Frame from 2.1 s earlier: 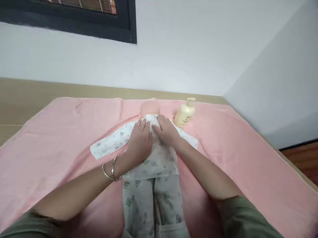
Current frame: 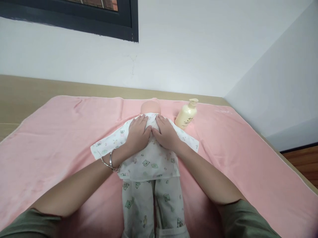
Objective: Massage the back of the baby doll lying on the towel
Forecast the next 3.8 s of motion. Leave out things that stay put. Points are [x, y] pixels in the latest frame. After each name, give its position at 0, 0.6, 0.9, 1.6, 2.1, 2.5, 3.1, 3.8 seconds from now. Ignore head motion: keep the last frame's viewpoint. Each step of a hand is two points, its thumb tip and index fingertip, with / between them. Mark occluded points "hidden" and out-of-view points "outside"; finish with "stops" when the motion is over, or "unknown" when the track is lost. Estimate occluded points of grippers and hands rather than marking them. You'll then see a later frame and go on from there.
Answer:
left hand: [148, 124]/[148, 117] [148, 125]/[148, 117] [148, 127]/[148, 118] [146, 128]/[144, 117] [147, 129]/[142, 116] [146, 127]/[145, 114] [178, 89]/[182, 96] [152, 88]/[166, 92]
right hand: [152, 126]/[155, 115] [152, 126]/[154, 114] [155, 125]/[154, 115] [156, 126]/[152, 114] [154, 128]/[150, 118] [150, 132]/[148, 120] [202, 102]/[204, 87] [184, 105]/[188, 98]

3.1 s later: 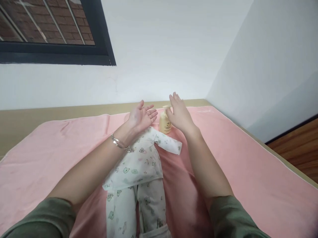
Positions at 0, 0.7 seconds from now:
left hand: [145, 100]/[154, 104] [118, 103]/[136, 104]
right hand: [168, 108]/[169, 94] [156, 112]/[160, 105]

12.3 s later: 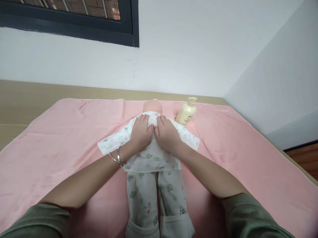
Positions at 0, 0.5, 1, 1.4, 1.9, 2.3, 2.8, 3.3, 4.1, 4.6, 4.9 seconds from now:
left hand: [150, 123]/[151, 118] [152, 130]/[156, 124] [154, 127]/[154, 123] [151, 124]/[153, 125] [150, 124]/[153, 122] [154, 129]/[157, 125] [150, 121]/[151, 121] [151, 126]/[152, 120] [153, 129]/[153, 122] [151, 126]/[152, 121] [150, 125]/[152, 125]
right hand: [155, 127]/[157, 117] [156, 123]/[157, 114] [157, 121]/[158, 117] [155, 125]/[157, 118] [155, 130]/[157, 121] [158, 120]/[158, 121] [154, 126]/[154, 118] [155, 124]/[154, 116] [156, 121]/[158, 117] [155, 126]/[154, 117] [155, 125]/[157, 116]

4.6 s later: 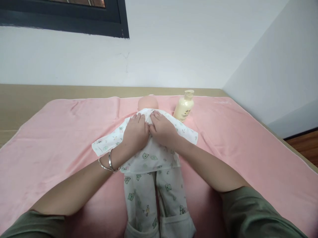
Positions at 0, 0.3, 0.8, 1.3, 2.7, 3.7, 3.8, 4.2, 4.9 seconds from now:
left hand: [147, 124]/[148, 118] [146, 123]/[148, 123] [146, 121]/[146, 113] [146, 122]/[148, 117] [144, 120]/[145, 122] [152, 129]/[152, 119] [151, 127]/[149, 118] [145, 121]/[146, 122] [144, 120]/[146, 119]
right hand: [151, 123]/[150, 114] [151, 122]/[153, 112] [151, 120]/[148, 112] [151, 120]/[152, 109] [150, 124]/[149, 115] [153, 117]/[154, 113] [154, 119]/[154, 115] [152, 123]/[148, 116] [151, 123]/[150, 115]

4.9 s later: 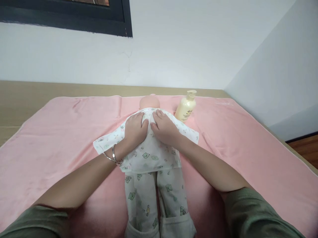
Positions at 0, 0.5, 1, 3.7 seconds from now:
right hand: [152, 122]/[151, 114] [153, 122]/[150, 111] [150, 123]/[148, 114] [189, 101]/[184, 93]

